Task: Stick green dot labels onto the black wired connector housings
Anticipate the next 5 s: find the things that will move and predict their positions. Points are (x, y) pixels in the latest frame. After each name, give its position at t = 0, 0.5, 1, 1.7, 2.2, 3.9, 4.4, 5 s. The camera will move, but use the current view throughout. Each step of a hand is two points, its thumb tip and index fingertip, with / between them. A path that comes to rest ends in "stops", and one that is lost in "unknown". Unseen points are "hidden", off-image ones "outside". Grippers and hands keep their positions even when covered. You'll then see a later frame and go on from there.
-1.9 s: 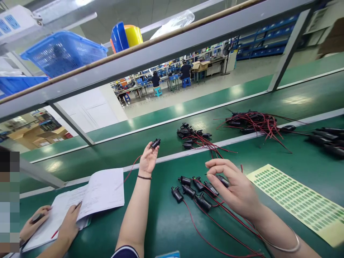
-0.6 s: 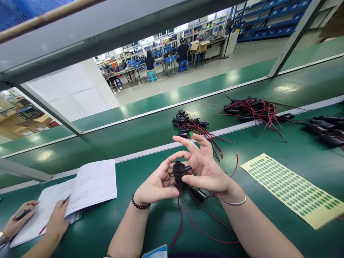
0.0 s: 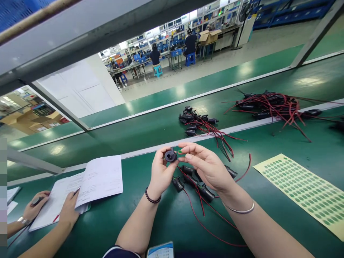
black wired connector housing: (170, 156) (168, 159) (169, 161) (169, 161) (169, 161) (181, 161) (180, 160) (178, 160)
green dot label: (180, 152) (177, 157) (174, 162) (173, 161) (173, 160) hidden hidden hidden
left hand: (179, 159)/(172, 149) (175, 159)/(172, 154) (174, 159)/(172, 156) (173, 159)/(172, 156) (173, 160)/(172, 156) (177, 160)/(183, 156) (177, 160)/(183, 161) (177, 163)/(182, 158)
right hand: (185, 154)/(183, 153) (177, 156)/(178, 161) (174, 158)/(176, 163) stops

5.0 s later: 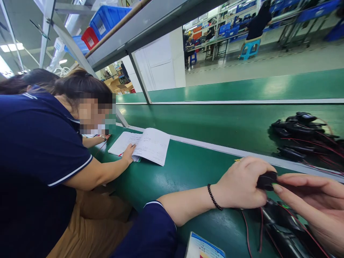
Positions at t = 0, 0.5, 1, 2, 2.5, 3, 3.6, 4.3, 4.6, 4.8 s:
black wired connector housing: (267, 181) (256, 174) (248, 169) (252, 169) (256, 172) (264, 174) (248, 169) (256, 180) stops
green dot label: hidden (267, 178) (260, 170) (259, 171) (263, 174) (272, 176) (259, 171) (271, 187) stops
left hand: (261, 183)/(280, 182) (260, 182)/(267, 172) (257, 178)/(257, 165) (262, 174)/(257, 164) (264, 176)/(262, 169) (271, 179)/(266, 171) (271, 180)/(255, 165) (263, 183)/(267, 181) (260, 182)/(267, 181) (258, 183)/(268, 182)
right hand: (266, 184)/(281, 179) (269, 180)/(273, 175) (268, 180)/(262, 171) (265, 176)/(259, 171) (267, 181)/(262, 178) (268, 180)/(266, 177) (274, 182)/(263, 174) (277, 185)/(275, 189) (279, 187)/(278, 191) (279, 188)/(279, 192)

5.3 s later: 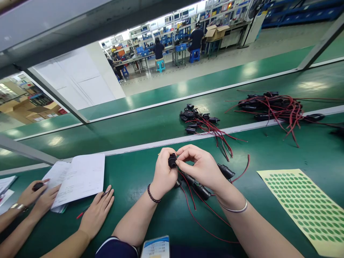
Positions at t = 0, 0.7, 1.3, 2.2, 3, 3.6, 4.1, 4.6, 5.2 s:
black wired connector housing: (191, 130) (191, 130) (191, 130) (191, 130) (191, 130) (191, 130) (189, 130) (186, 126) (141, 139)
left hand: (174, 162)/(176, 158) (174, 160)/(174, 157) (174, 162)/(174, 157) (179, 161)/(173, 154) (175, 164)/(168, 157) (180, 144)/(175, 137) (187, 131)/(187, 125) (188, 129)/(186, 124) (149, 132)/(133, 127)
right hand: (179, 161)/(180, 164) (179, 161)/(179, 162) (178, 160)/(178, 162) (175, 159)/(166, 156) (281, 176)/(271, 173) (273, 175)/(269, 177) (275, 175)/(272, 176) (283, 172)/(284, 179) (231, 154)/(226, 152)

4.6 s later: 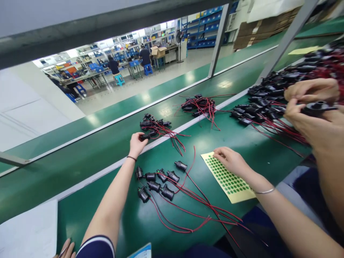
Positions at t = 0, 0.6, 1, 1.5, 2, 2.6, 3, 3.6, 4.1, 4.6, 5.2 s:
black wired connector housing: (144, 137) (85, 170) (118, 161) (125, 167) (123, 164) (127, 165) (131, 167) stops
green dot label: hidden (167, 156) (137, 158) (137, 162) (139, 160) (140, 159) (138, 164) (138, 167) (138, 168) (138, 168) hidden
left hand: (147, 138)/(145, 134) (98, 158)/(77, 159) (129, 158)/(121, 152) (139, 162)/(129, 161) (136, 160)/(128, 160) (140, 161)/(129, 160) (140, 165)/(132, 160) (140, 168)/(134, 162) stops
right hand: (213, 153)/(216, 157) (168, 157)/(168, 154) (135, 157)/(139, 157) (138, 162)/(138, 164) (141, 161)/(141, 162) (140, 158)/(144, 162) (137, 164)/(143, 166) (138, 166)/(143, 169) (139, 168)/(142, 170) (140, 168)/(142, 170) (137, 170)/(140, 165)

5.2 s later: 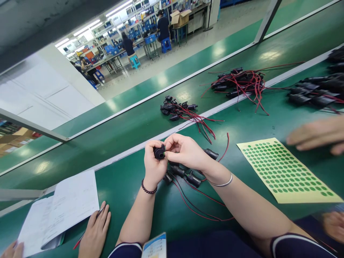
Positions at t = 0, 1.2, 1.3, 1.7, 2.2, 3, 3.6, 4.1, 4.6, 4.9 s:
black wired connector housing: (159, 153) (157, 154) (157, 154) (157, 153) (157, 155) (148, 151) stops
left hand: (167, 151)/(161, 148) (165, 151)/(158, 149) (165, 151)/(157, 149) (165, 152)/(157, 149) (167, 150)/(159, 149) (156, 147)/(145, 146) (156, 148)/(146, 149) (159, 147)/(149, 148) stops
right hand: (165, 154)/(167, 150) (163, 156)/(165, 150) (163, 155)/(164, 150) (163, 156)/(163, 150) (161, 154)/(166, 151) (158, 155)/(151, 151) (160, 155)/(150, 152) (162, 152)/(154, 152) (161, 153)/(151, 150) (160, 156)/(150, 153)

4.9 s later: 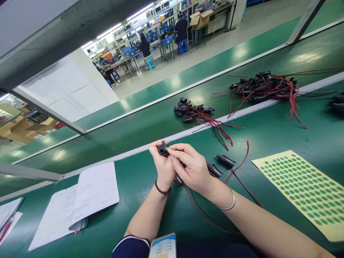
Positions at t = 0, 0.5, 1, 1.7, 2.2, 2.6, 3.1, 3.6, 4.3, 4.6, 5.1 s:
black wired connector housing: (163, 150) (165, 149) (165, 150) (169, 152) (172, 154) (171, 153) (173, 154) (171, 153) (170, 152) (171, 154) (169, 150)
green dot label: (167, 148) (168, 149) (170, 151) (174, 153) (175, 154) (176, 154) (176, 154) (176, 154) (175, 153) stops
left hand: (173, 148)/(163, 144) (174, 149)/(163, 145) (174, 147)/(164, 145) (176, 150)/(169, 148) (177, 151)/(173, 149) (178, 150)/(171, 148) (178, 150)/(174, 151) (178, 151)/(172, 148) (178, 150)/(170, 148) (177, 150)/(172, 149) (179, 152)/(169, 146)
right hand: (175, 156)/(165, 151) (177, 152)/(171, 150) (177, 155)/(167, 152) (177, 151)/(177, 154) (180, 155)/(180, 158) (178, 154)/(179, 157) (179, 154)/(181, 159) (180, 154)/(180, 159) (178, 153)/(179, 158) (178, 154)/(180, 159) (178, 152)/(178, 157)

